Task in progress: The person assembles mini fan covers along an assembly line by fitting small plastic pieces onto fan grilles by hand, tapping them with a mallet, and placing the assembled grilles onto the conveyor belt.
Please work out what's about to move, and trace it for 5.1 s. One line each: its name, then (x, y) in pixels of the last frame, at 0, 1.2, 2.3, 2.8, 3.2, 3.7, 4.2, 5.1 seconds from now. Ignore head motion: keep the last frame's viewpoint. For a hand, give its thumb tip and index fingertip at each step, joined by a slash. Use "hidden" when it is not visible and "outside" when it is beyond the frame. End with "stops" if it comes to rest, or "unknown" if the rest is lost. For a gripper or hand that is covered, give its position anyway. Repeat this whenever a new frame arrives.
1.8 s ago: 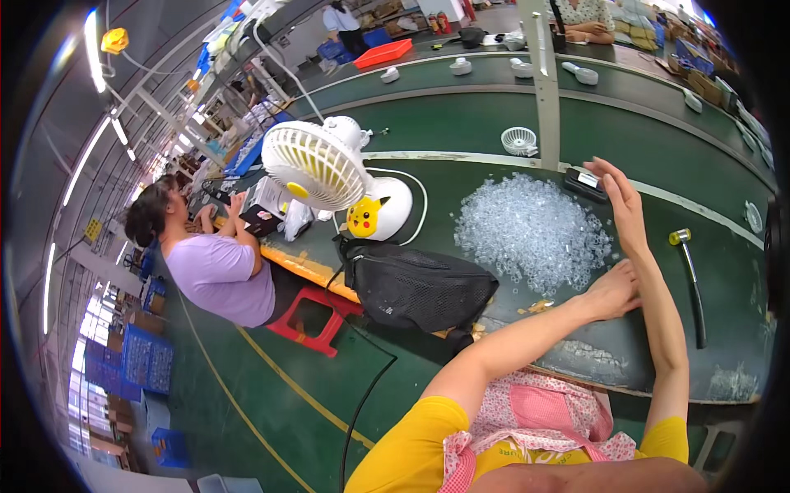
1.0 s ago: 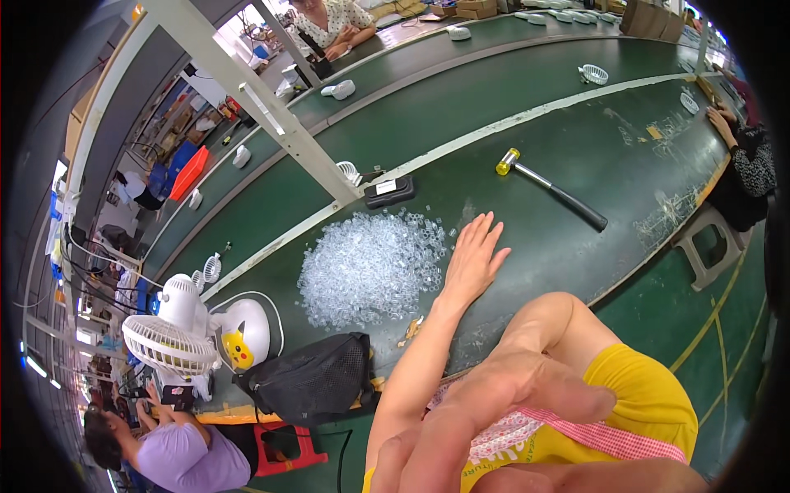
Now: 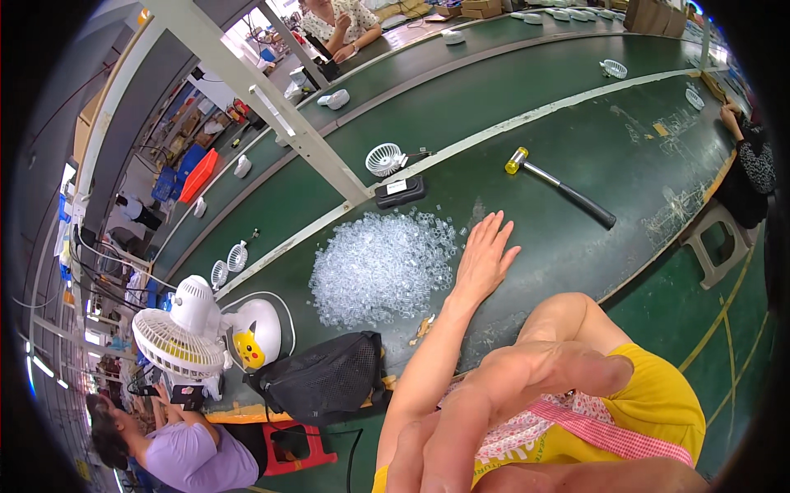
white round mini fan grille: (385, 159) (431, 138) (453, 220) (470, 215) (488, 218) (487, 217) (514, 231) (518, 232)
right hand: (567, 298)/(406, 468) (437, 151)/(437, 141) (496, 233)/(499, 229) (504, 225)/(493, 221) (511, 229)/(502, 228) (510, 237)/(509, 229) (514, 199)/(517, 198) (561, 189)/(558, 176)

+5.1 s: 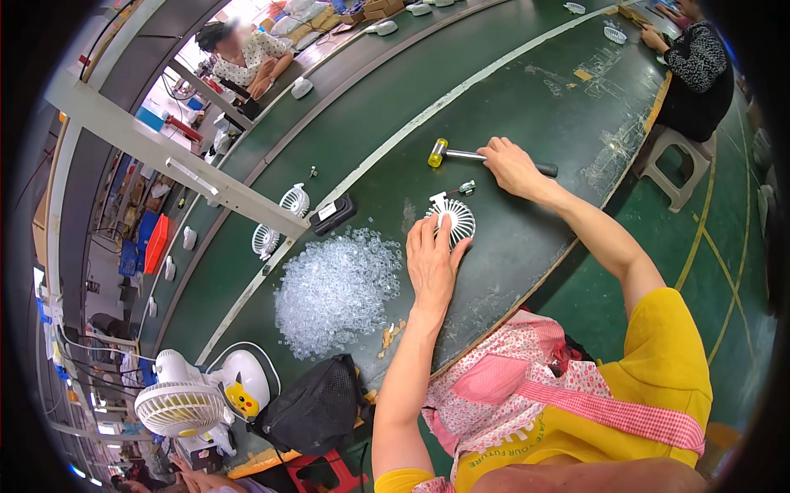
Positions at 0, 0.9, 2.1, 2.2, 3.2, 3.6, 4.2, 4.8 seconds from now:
white round mini fan grille: (452, 222) (412, 269) (432, 241) (433, 241) (396, 287) (390, 285) (417, 250) (428, 249)
left hand: (465, 242)/(445, 217) (458, 233)/(448, 219) (378, 200)/(376, 199) (377, 200)/(375, 199) (407, 208)/(408, 199) (414, 219)/(410, 209) (405, 224)/(401, 214) (398, 224)/(398, 217)
right hand: (487, 165)/(480, 153) (383, 212)/(378, 205) (447, 177)/(445, 175) (447, 178)/(444, 176) (432, 192)/(426, 191) (431, 200)/(426, 199) (421, 214)/(417, 208) (422, 210)/(420, 203)

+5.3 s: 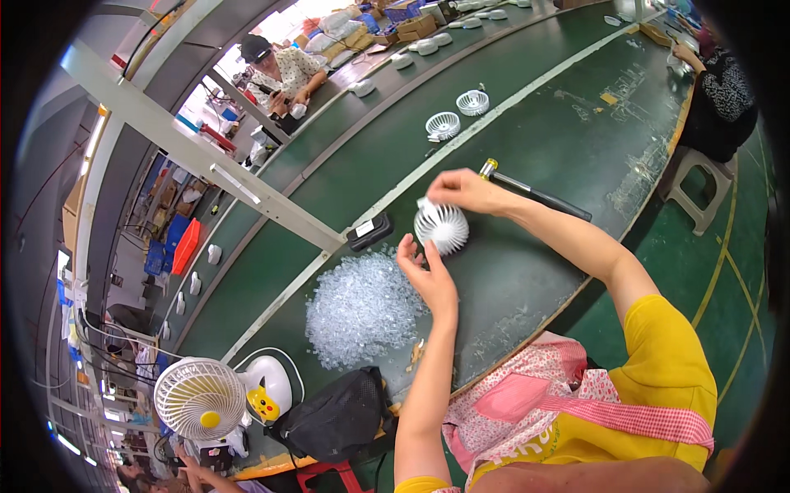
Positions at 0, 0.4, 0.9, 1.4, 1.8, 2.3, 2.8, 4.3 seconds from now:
white round mini fan grille: (441, 227) (392, 151) stops
white round mini fan grille: (443, 126) (443, 126) (438, 127) (433, 222) (428, 244) (428, 241) (436, 234) (485, 228)
left hand: (432, 242)/(416, 234) (497, 257)/(489, 236) (487, 250)/(484, 235) (457, 248)/(452, 226) (460, 247)/(457, 237) (451, 244)/(449, 235) (457, 245)/(453, 240) (486, 256)/(474, 231)
right hand: (432, 197)/(429, 197) (416, 152)/(413, 136) (437, 136)/(445, 122) (469, 243)/(460, 223) (470, 240)/(453, 218) (466, 233)/(468, 229) (467, 230)/(462, 230) (495, 195)/(491, 183)

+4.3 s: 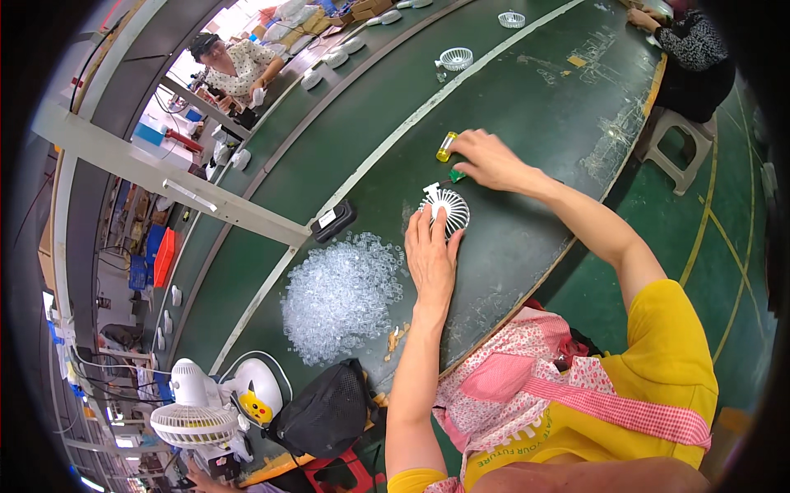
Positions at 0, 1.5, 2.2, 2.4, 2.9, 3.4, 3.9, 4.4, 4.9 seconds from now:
white round mini fan grille: (444, 212) (440, 218) (429, 244) (426, 243) (448, 240) (432, 246) (438, 247) (420, 212) (373, 138)
left hand: (457, 233)/(441, 209) (413, 249)/(409, 248) (398, 223)/(398, 214) (407, 220)/(406, 214) (423, 210)/(419, 206) (404, 218)/(408, 211) (404, 223)/(409, 217) (408, 217)/(400, 206) (449, 217)/(442, 209)
right hand: (462, 168)/(457, 156) (437, 187)/(433, 184) (422, 212)/(417, 206) (425, 203)/(420, 199) (435, 192)/(435, 197) (429, 202)/(429, 201) (427, 207)/(429, 202) (422, 172)/(421, 172) (410, 241)/(397, 237)

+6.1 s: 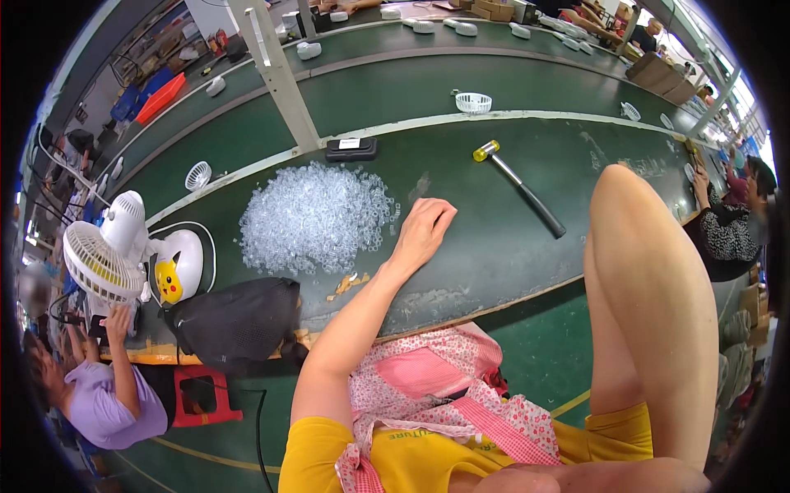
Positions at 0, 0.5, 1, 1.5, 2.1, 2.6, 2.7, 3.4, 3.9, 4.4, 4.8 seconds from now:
left hand: (451, 213)/(451, 210) (452, 218)/(451, 214) (455, 216)/(454, 212) (452, 202)/(488, 209) (465, 211)/(496, 226) (471, 216)/(506, 237) (478, 223)/(505, 242) (427, 282)/(473, 276) (410, 304)/(457, 287) (485, 283)/(511, 265) (478, 276)/(499, 271)
right hand: (646, 450)/(624, 460) (639, 463)/(615, 475) (631, 442)/(605, 461) (505, 357)/(473, 394) (352, 311)/(330, 299) (358, 361)/(316, 334) (356, 362)/(313, 335) (355, 358)/(312, 332) (350, 361)/(310, 335) (342, 363)/(308, 342) (337, 345)/(303, 348)

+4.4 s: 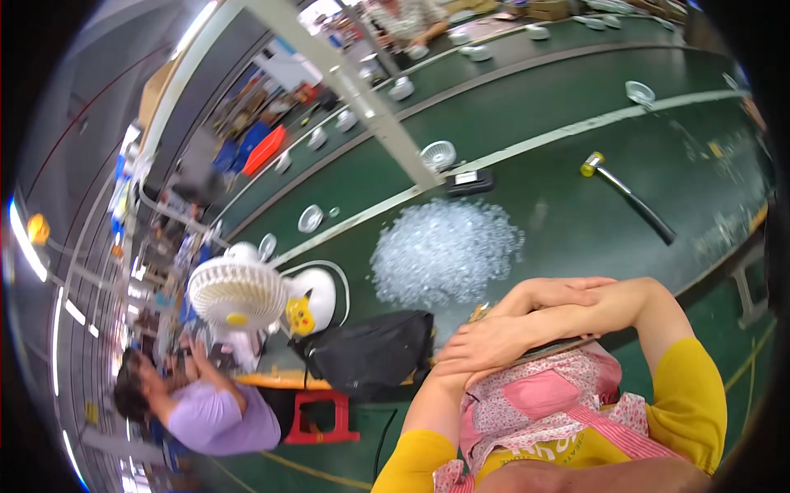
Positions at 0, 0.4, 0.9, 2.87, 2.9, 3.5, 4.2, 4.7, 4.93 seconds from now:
white round mini fan grille: (437, 155) (437, 155) (437, 155) (547, 186) (546, 187) (519, 208) (496, 197) (512, 222) (526, 214)
left hand: (602, 303)/(625, 282) (596, 296)/(616, 288) (596, 298)/(618, 287) (565, 214)/(564, 207) (565, 214)/(564, 206) (549, 223)/(548, 221) (535, 214)/(528, 211) (533, 206)/(532, 203) (544, 215)/(534, 196)
right hand: (469, 390)/(437, 371) (465, 373)/(431, 377) (469, 373)/(433, 378) (574, 203)/(563, 188) (573, 206)/(561, 188) (558, 218)/(555, 215) (545, 215)/(539, 207) (550, 207)/(544, 202) (562, 188)/(560, 187)

